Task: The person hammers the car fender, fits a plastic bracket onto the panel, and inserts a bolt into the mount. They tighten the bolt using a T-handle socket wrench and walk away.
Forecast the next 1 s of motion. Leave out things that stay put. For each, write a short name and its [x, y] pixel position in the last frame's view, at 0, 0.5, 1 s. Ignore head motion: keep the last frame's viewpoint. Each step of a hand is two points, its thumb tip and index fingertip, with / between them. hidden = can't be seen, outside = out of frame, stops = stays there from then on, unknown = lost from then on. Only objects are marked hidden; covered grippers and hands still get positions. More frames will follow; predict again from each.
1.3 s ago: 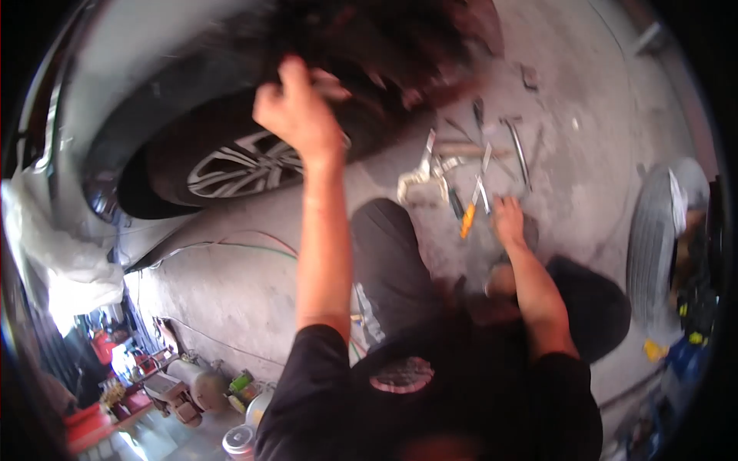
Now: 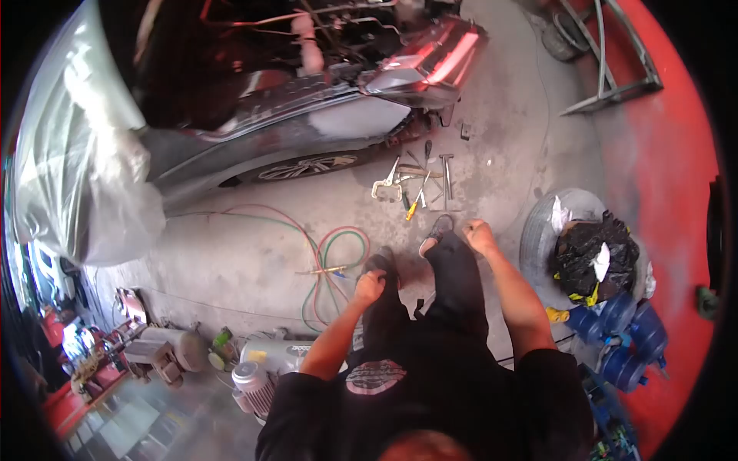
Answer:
left hand: [381, 279]/[384, 271] [347, 350]/[349, 340] [275, 337]/[282, 334]
right hand: [464, 228]/[464, 225] [457, 261]/[456, 259] [231, 240]/[243, 238]

